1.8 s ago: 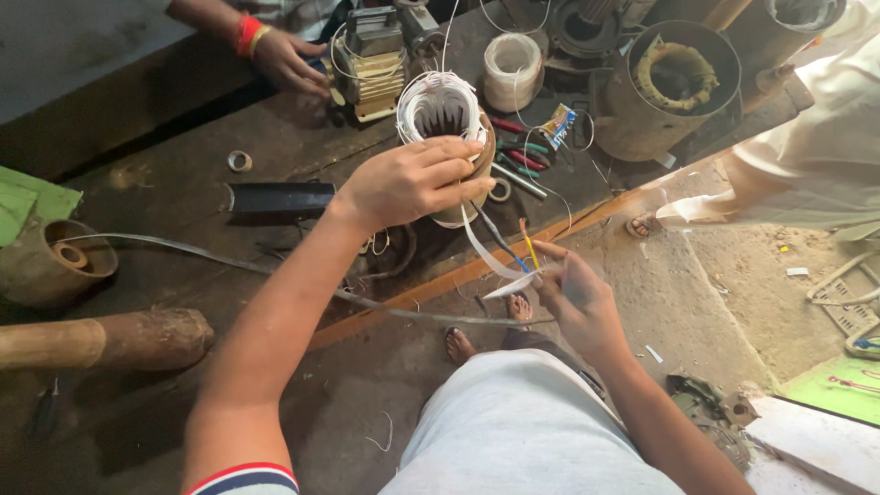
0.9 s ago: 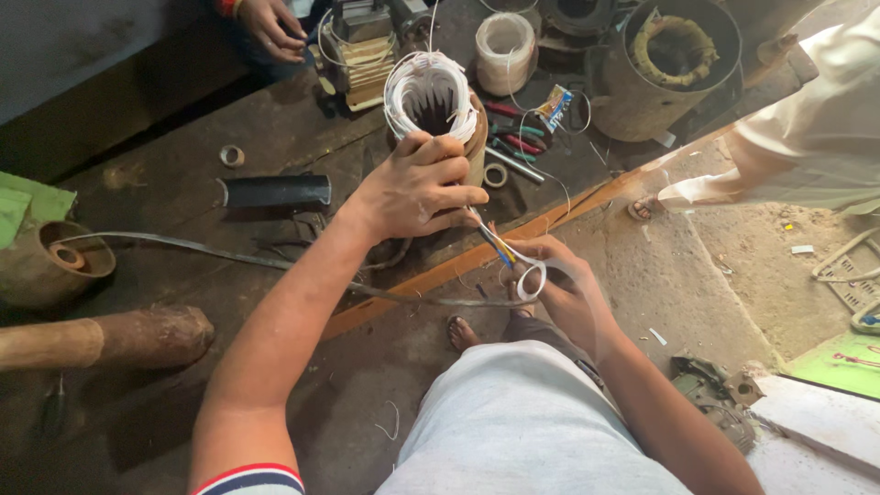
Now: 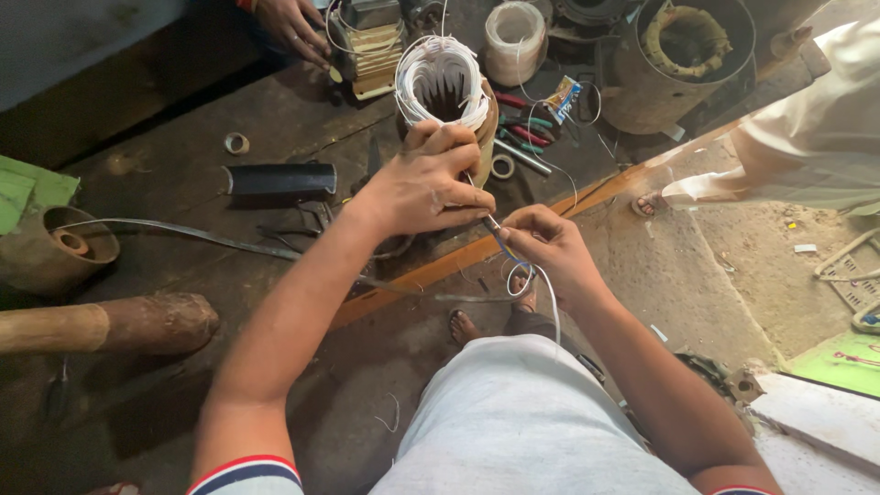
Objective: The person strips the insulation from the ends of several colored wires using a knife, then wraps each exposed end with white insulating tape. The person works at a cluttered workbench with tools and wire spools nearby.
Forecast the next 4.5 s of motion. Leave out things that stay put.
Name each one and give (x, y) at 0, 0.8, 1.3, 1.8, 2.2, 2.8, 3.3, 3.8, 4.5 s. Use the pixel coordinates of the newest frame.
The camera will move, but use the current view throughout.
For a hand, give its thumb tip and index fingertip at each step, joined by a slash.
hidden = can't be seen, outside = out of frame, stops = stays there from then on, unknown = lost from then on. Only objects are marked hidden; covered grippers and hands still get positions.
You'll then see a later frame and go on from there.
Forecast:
white insulated winding lead wire: (529, 272) (355, 203) (462, 200) (467, 213) (469, 215) (571, 111) (600, 74) (606, 85) (641, 59)
knife: hidden hidden hidden hidden hidden (625, 45) (612, 130) (662, 126) (609, 117)
left hand: (486, 220)/(487, 210) (396, 122)/(388, 116) (449, 111)/(446, 100) (457, 128)/(457, 122) (460, 128)/(460, 124) (492, 108)/(484, 108) (550, 84)/(543, 77) (548, 83)/(542, 79) (533, 97)/(522, 84)
right hand: (503, 236)/(500, 232) (537, 301)/(542, 301) (502, 105)/(500, 103) (465, 99)/(462, 90) (463, 103)/(471, 92) (605, 83)/(597, 50) (597, 56)/(580, 68) (640, 140)/(609, 132) (661, 73)/(641, 58)

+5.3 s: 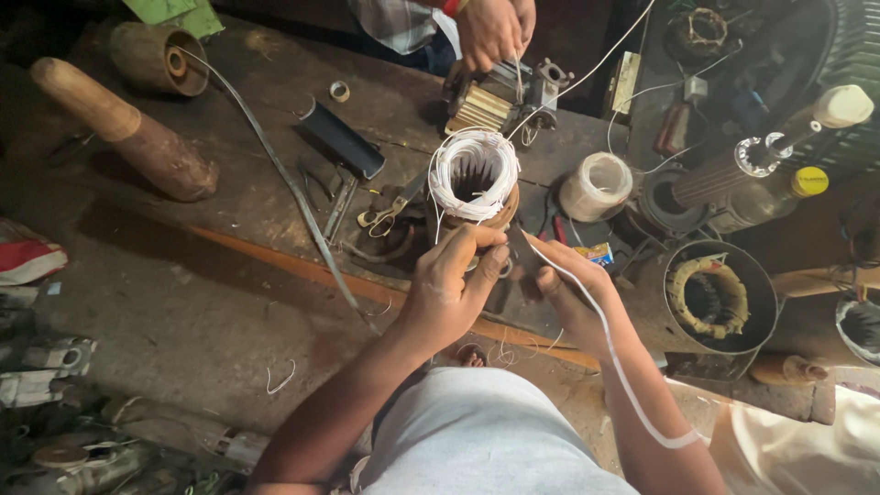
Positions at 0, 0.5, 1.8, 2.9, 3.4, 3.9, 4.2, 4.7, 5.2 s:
white insulated winding lead wire: (591, 300) (603, 301) (644, 291) (676, 297) (636, 317) (619, 265) (654, 290) (635, 295) (680, 291)
knife: (525, 253) (536, 250) (550, 260) (554, 277) (772, 333) (551, 263) (554, 286) (705, 342) (556, 260)
left hand: (503, 250)/(500, 239) (524, 260)/(517, 248) (524, 283)/(516, 277) (538, 305)/(541, 290) (528, 289)/(507, 282) (522, 283)/(511, 278) (521, 287)/(514, 284) (529, 288)/(500, 282) (521, 291)/(515, 279)
right hand: (530, 276)/(520, 232) (541, 276)/(527, 240) (527, 298)/(541, 235) (557, 304)/(543, 265) (737, 346)/(739, 280) (556, 306)/(535, 268) (559, 316)/(546, 282) (683, 367)/(668, 320) (563, 284)/(561, 247)

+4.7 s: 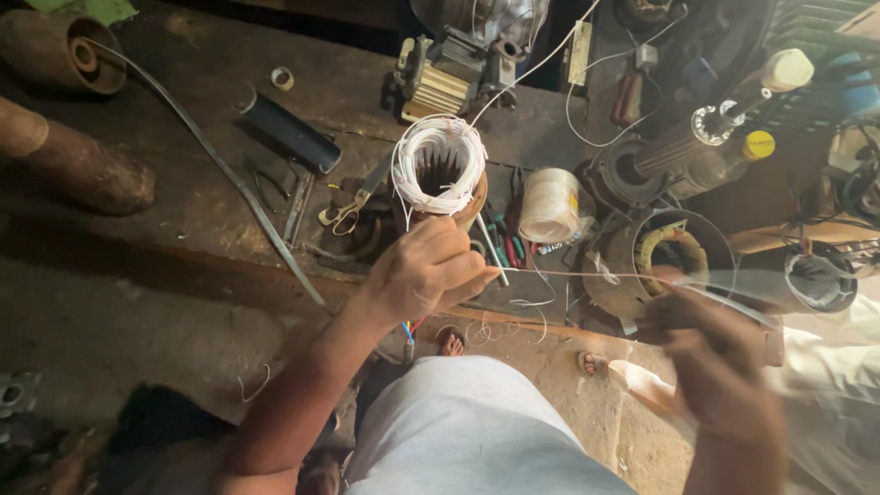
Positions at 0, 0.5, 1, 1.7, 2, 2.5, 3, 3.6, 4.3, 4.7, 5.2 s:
white insulated winding lead wire: (605, 275) (647, 266) (613, 253) (635, 255) (627, 255) (635, 278) (599, 242) (629, 264) (621, 275) (627, 285) (604, 272)
knife: (674, 313) (524, 246) (614, 257) (785, 277) (620, 280) (520, 281) (515, 243) (509, 262) (501, 286) (497, 295) (671, 285)
left hand: (500, 279)/(469, 277) (492, 283)/(485, 271) (473, 271)/(454, 267) (465, 266)/(445, 264) (468, 273)/(453, 266) (484, 280)/(464, 273) (494, 273)/(472, 274) (490, 280)/(467, 279) (483, 279)/(464, 273) (482, 285)/(471, 276) (482, 284)/(459, 281)
right hand: (655, 340)/(637, 295) (533, 271)/(528, 231) (594, 313)/(577, 273) (724, 301)/(732, 263) (625, 306)/(612, 261) (532, 308)/(515, 266) (508, 278)/(509, 227) (565, 274)/(543, 235) (498, 307)/(487, 260) (505, 299)/(489, 271) (621, 293)/(621, 275)

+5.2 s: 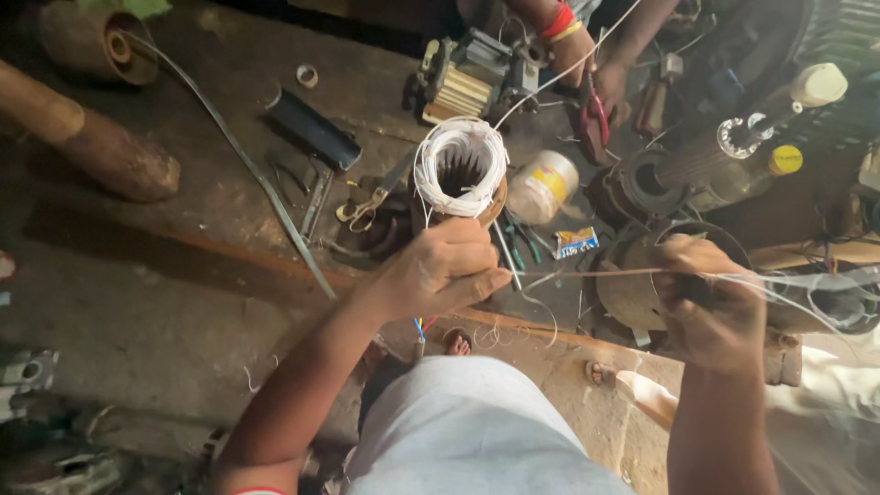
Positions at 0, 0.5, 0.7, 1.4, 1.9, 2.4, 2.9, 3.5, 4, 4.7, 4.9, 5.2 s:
white insulated winding lead wire: (626, 272) (624, 257) (627, 265) (642, 280) (626, 248) (628, 253) (622, 250) (615, 277) (621, 242) (386, 85) (337, 63) (355, 78)
knife: (692, 289) (536, 241) (538, 252) (524, 286) (700, 275) (526, 238) (580, 272) (615, 287) (519, 264) (592, 262) (575, 265) (570, 273)
left hand: (503, 278)/(480, 275) (511, 278)/(491, 273) (502, 283)/(496, 276) (495, 277)/(477, 269) (483, 266)/(465, 263) (502, 277)/(486, 271) (495, 265)/(474, 263) (489, 264)/(469, 261) (489, 260)/(470, 256) (388, 90)/(391, 97) (321, 20)/(330, 27) outside
right hand: (640, 295)/(641, 278) (532, 273)/(523, 223) (553, 278)/(535, 237) (527, 303)/(513, 260) (670, 293)/(664, 252) (524, 267)/(513, 222) (603, 284)/(584, 233) (618, 280)/(608, 228) (530, 298)/(519, 247) (593, 283)/(597, 250) (574, 272)/(579, 251) (576, 245)/(589, 228)

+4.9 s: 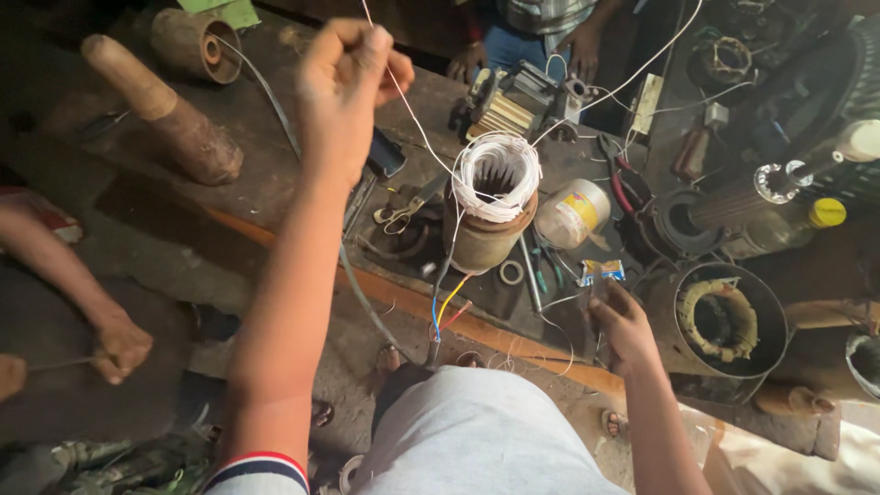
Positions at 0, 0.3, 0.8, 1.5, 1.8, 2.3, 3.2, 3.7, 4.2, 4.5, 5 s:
white insulated winding lead wire: (388, 69) (400, 79) (522, 147) (522, 147) (522, 147) (522, 147) (445, 304) (436, 306) (432, 304) (434, 299) (447, 300)
grey cable with blue, yellow and red wires: (440, 313) (440, 313) (440, 313) (379, 312) (355, 290) (370, 297) (394, 309) (384, 307) (392, 307) (392, 307) (405, 303)
left hand: (380, 35)/(387, 43) (389, 8)/(395, 13) (401, 270)/(392, 265) (427, 289)/(436, 290) (405, 308)/(408, 305) (423, 330)/(432, 326) (445, 320)/(451, 317) (453, 314)/(456, 309) (457, 317)/(459, 317) (463, 319)/(464, 318) (466, 321)/(468, 314)
right hand: (596, 302)/(603, 283) (602, 277)/(617, 262) (590, 288)/(584, 286) (432, 290)/(409, 257) (428, 269)/(425, 248) (348, 308)/(309, 275) (477, 348)/(475, 339) (465, 354)/(465, 348) (451, 361)/(454, 348) (475, 339)/(474, 319) (465, 355)/(457, 370)

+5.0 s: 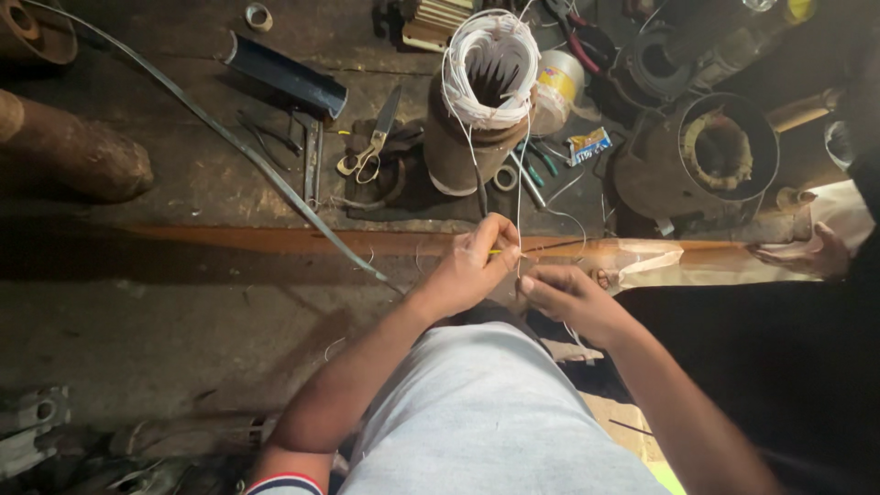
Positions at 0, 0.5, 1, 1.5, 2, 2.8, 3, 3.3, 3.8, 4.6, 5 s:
white insulated winding lead wire: (520, 234) (525, 223) (525, 223) (528, 217) (528, 217) (534, 222) (531, 219) (537, 217) (530, 220) (576, 215) (592, 233)
grey cable with blue, yellow and red wires: (495, 253) (498, 249) (500, 249) (502, 245) (501, 250) (499, 254) (500, 253) (503, 252) (501, 254) (517, 228) (536, 238)
left hand: (517, 248)/(512, 240) (521, 246)/(517, 248) (519, 245)/(514, 243) (522, 246)/(517, 244) (523, 246)/(519, 241) (520, 256)/(519, 250) (522, 252)/(521, 248) (523, 253)/(520, 251) (523, 252)/(521, 251) (540, 230)/(535, 220) (559, 235)/(549, 227)
right hand: (521, 282)/(516, 300) (516, 258)/(524, 275) (518, 251)/(514, 241) (522, 252)/(520, 244) (526, 241)/(524, 231) (542, 257)/(544, 247) (525, 270)/(522, 268) (550, 273)/(552, 260) (539, 300)/(541, 290) (563, 280)/(565, 271) (552, 253)/(549, 256)

